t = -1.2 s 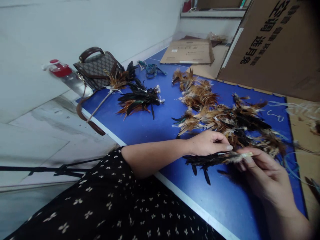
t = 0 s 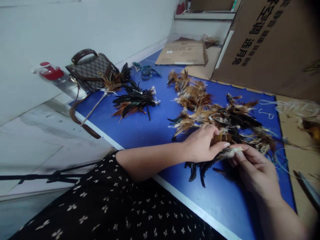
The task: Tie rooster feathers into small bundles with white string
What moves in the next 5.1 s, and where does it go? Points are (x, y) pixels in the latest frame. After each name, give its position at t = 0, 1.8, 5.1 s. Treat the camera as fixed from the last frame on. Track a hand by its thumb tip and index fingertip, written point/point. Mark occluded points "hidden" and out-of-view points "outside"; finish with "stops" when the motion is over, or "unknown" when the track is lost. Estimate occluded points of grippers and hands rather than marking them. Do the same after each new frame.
black rooster feather bundle: (207, 163) (197, 161) (200, 165)
left hand: (231, 147)/(218, 138) (234, 144)/(221, 151) (239, 141)/(226, 153)
right hand: (234, 151)/(229, 149) outside (245, 155)/(246, 160)

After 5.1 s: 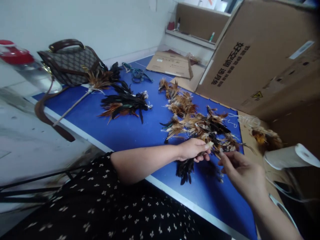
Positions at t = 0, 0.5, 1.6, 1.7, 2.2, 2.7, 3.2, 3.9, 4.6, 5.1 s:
black rooster feather bundle: (189, 164) (190, 162) (186, 163) (186, 163) (187, 155) (188, 156) (189, 163) (190, 158) (202, 171) (205, 172)
white string: (265, 177) (223, 159) (241, 172) (240, 172) (236, 173) (207, 149) (209, 148) (216, 154) (217, 164) (213, 167)
left hand: (218, 143)/(209, 153) (214, 141)/(208, 149) (219, 148)/(206, 154) (215, 147)/(206, 153) (207, 134)/(203, 141) (206, 134)/(204, 141) (208, 138)/(206, 145) (214, 137)/(209, 144) (218, 174)/(212, 177) (205, 170)/(203, 172)
right hand: (222, 154)/(222, 158) (203, 158)/(202, 154) (208, 154)/(210, 142) (209, 154)/(211, 141) (202, 153)/(198, 152) (208, 150)/(207, 145) (211, 152)/(210, 148) (227, 159)/(229, 144) (221, 158)/(216, 165) (216, 161)/(214, 169)

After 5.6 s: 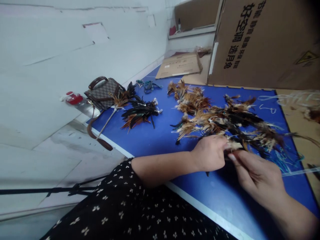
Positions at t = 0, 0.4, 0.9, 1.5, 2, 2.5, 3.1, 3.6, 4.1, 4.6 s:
black rooster feather bundle: (220, 152) (222, 164) (196, 148) (211, 170) (215, 163) (221, 168) (214, 158) (194, 145) (210, 159) (207, 179)
white string: (232, 152) (235, 161) (233, 159) (231, 146) (235, 149) (240, 164) (227, 152) (228, 153) (236, 152) (240, 165)
left hand: (226, 148)/(228, 152) (227, 163)/(228, 167) (220, 160)/(224, 162) (231, 140)/(229, 149) (234, 152)/(231, 160) (238, 172)/(233, 175) (224, 151)/(223, 157) (220, 153)/(224, 156) (231, 156)/(232, 160) (245, 167)/(231, 175)

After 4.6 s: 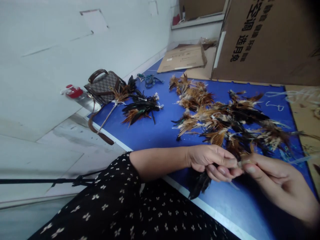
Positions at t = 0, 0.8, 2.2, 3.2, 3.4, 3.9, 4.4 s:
black rooster feather bundle: (207, 176) (213, 169) (205, 162) (203, 167) (207, 169) (202, 180) (205, 171)
white string: (242, 163) (233, 145) (231, 148) (235, 148) (238, 148) (241, 164) (246, 152)
left hand: (248, 165)/(232, 173) (232, 139)/(228, 146) (233, 137)/(225, 140) (233, 150)/(233, 149) (234, 147)/(228, 152) (245, 179)/(228, 177) (242, 155)/(230, 162)
right hand: (240, 163)/(238, 172) (229, 154)/(240, 170) (233, 157)/(228, 154) (240, 153)/(240, 152) (243, 152)/(242, 150) (246, 156)/(240, 152) (259, 152)/(259, 154)

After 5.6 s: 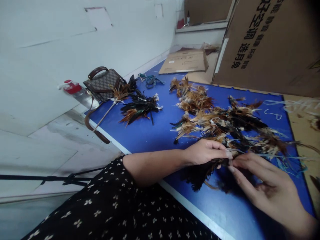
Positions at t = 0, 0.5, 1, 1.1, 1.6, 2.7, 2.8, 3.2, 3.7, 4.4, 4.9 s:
black rooster feather bundle: (205, 169) (204, 172) (253, 196) (237, 193) (209, 179) (207, 175) (205, 170) (213, 171) (204, 173) (207, 175) (236, 182)
left hand: (243, 158)/(228, 159) (243, 165)/(229, 159) (238, 156)/(235, 154) (238, 157)/(234, 154) (243, 164)/(235, 157) (238, 158)/(233, 153) (236, 154)/(228, 150) (231, 146)/(220, 146) (232, 145)/(224, 147) (225, 145)/(220, 148) (232, 145)/(219, 147)
right hand: (234, 168)/(232, 167) (234, 162)/(231, 155) (233, 157)/(230, 154) (235, 158)/(230, 155) (235, 158)/(233, 158) (235, 159)/(235, 160) (237, 158)/(238, 158) (239, 156)/(242, 158) (231, 160)/(233, 158) (226, 160)/(225, 163) (227, 163)/(236, 175)

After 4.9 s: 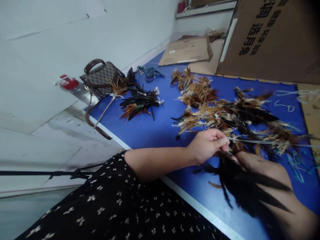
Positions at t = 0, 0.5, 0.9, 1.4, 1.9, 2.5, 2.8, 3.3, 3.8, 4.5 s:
black rooster feather bundle: (242, 180) (206, 166) (203, 176) (205, 170) (208, 172) (223, 165) (224, 163) (225, 165) (209, 179) (215, 176)
white string: (245, 141) (248, 145) (232, 154) (235, 152) (239, 144) (238, 155) (238, 158) (237, 160) (237, 161) (237, 157)
left hand: (240, 141)/(225, 143) (236, 146)/(229, 145) (232, 164)/(230, 163) (240, 157)/(230, 152) (239, 163)/(226, 152) (229, 161)/(232, 166) (226, 158)/(233, 164) (230, 159)/(237, 160) (231, 159)/(236, 161) (244, 159)/(227, 155)
right hand: (232, 160)/(242, 171) (234, 160)/(234, 165) (235, 157)/(235, 162) (240, 157)/(239, 158) (240, 162)/(233, 157) (237, 157)/(235, 156) (240, 159)/(236, 153) (241, 160)/(237, 152) (240, 163)/(238, 164) (237, 160)/(239, 155)

